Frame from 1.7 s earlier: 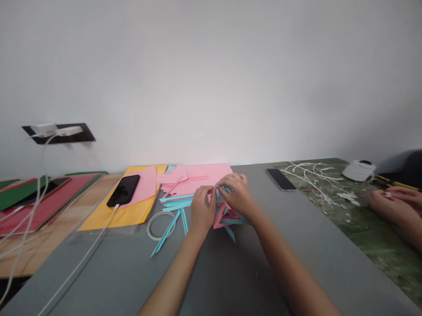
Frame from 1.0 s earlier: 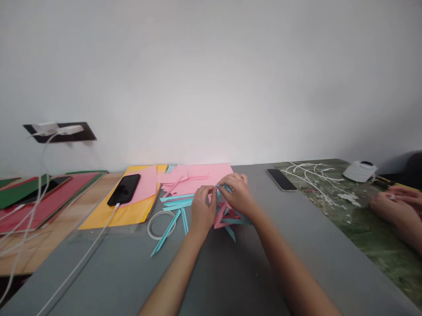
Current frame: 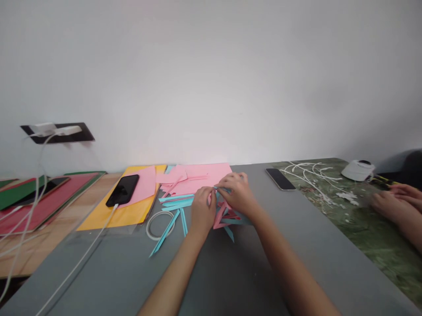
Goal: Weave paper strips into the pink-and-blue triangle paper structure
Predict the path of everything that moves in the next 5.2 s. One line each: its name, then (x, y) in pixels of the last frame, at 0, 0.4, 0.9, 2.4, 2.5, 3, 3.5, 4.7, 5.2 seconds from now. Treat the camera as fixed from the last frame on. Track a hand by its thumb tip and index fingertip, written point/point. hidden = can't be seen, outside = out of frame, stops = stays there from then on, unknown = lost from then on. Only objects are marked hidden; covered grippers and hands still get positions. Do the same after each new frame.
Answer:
pink-and-blue woven paper triangle structure: (228, 213) (226, 213) (226, 214) (229, 213) (227, 206) (221, 202) stops
left hand: (215, 193)/(218, 194) (214, 192)/(217, 193) (216, 192)/(218, 193) (224, 190)/(219, 187) (222, 190)/(220, 187) stops
right hand: (218, 188)/(214, 191) (218, 188)/(215, 191) (220, 188)/(217, 190) (224, 196)/(221, 197) (225, 194)/(222, 196) (224, 192)/(221, 195) stops

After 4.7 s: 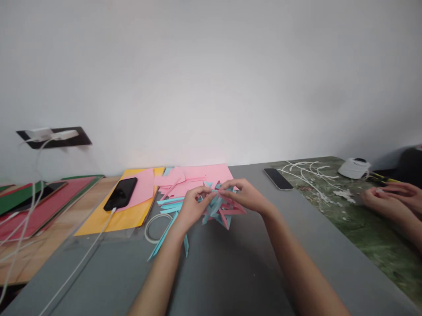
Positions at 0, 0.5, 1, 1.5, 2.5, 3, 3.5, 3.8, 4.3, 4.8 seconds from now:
pink-and-blue woven paper triangle structure: (219, 205) (218, 205) (219, 205) (217, 206) (211, 201) (212, 201) (211, 208) (213, 207) (212, 209) (216, 207)
left hand: (217, 193)/(217, 197) (217, 194)/(216, 199) (217, 193)/(216, 198) (216, 193)/(215, 198) (210, 189)/(211, 189) (209, 190)/(211, 190) (207, 189)/(208, 186) (204, 189)/(206, 186) (199, 186)/(200, 182) (191, 183)/(194, 181)
right hand: (221, 192)/(220, 196) (220, 191)/(220, 195) (220, 192)/(220, 196) (218, 190)/(218, 195) (213, 187)/(214, 190) (215, 190)/(215, 193) (214, 190)/(212, 190) (229, 182)/(222, 178) (221, 191)/(216, 190) (225, 185)/(218, 182)

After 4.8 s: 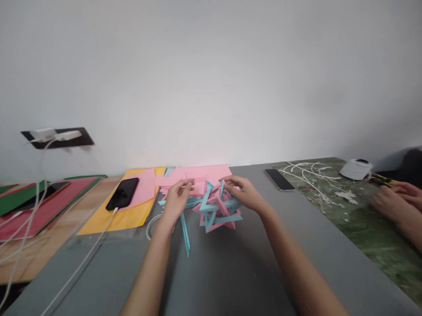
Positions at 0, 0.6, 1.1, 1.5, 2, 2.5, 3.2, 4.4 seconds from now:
pink-and-blue woven paper triangle structure: (218, 207) (218, 200) (213, 199) (210, 191) (222, 198) (221, 208) (227, 213) (228, 223)
left hand: (193, 183)/(195, 181) (206, 193)/(201, 182) (210, 198)/(211, 193) (205, 188)/(206, 188) (206, 190)/(204, 190) (212, 198)/(212, 193) (217, 200)/(215, 196) (220, 198)/(220, 192)
right hand: (226, 185)/(220, 183) (223, 185)/(218, 182) (239, 179)/(235, 174) (228, 183)/(225, 184) (229, 186)/(226, 180) (224, 192)/(221, 189) (219, 192)/(218, 194) (223, 191)/(220, 194)

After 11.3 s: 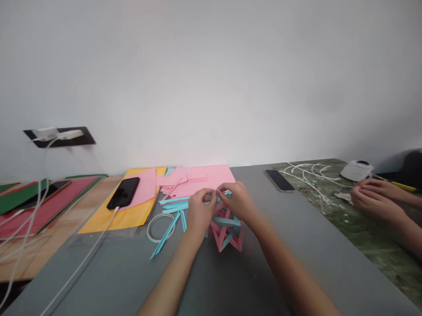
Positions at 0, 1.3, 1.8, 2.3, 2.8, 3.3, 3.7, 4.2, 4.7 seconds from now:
pink-and-blue woven paper triangle structure: (226, 224) (226, 225) (227, 224) (226, 224) (227, 225) (227, 225) (227, 225) (235, 226) (235, 225)
left hand: (216, 194)/(218, 194) (216, 196)/(218, 195) (216, 195)/(218, 195) (218, 195)/(219, 193) (217, 195)/(219, 195) (216, 195)/(219, 195) (217, 194)/(220, 195) (223, 201)/(222, 190) (225, 201)/(224, 189)
right hand: (219, 192)/(215, 194) (218, 193)/(216, 196) (219, 192)/(216, 195) (220, 191)/(217, 195) (219, 191)/(217, 196) (219, 192)/(216, 196) (220, 192)/(217, 196) (225, 197)/(222, 196) (225, 194)/(224, 188)

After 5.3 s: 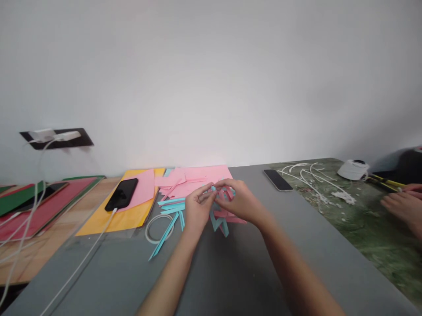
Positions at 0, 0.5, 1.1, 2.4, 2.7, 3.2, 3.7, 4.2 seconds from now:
left hand: (218, 192)/(214, 184) (215, 193)/(218, 188) (218, 199)/(217, 200) (218, 197)/(219, 204) (220, 198)/(219, 204) (217, 193)/(214, 192) stops
right hand: (221, 196)/(216, 188) (219, 193)/(216, 194) (221, 200)/(221, 200) (222, 197)/(222, 199) (222, 196)/(222, 199) (219, 193)/(219, 197) (218, 190)/(219, 193) (221, 196)/(220, 197)

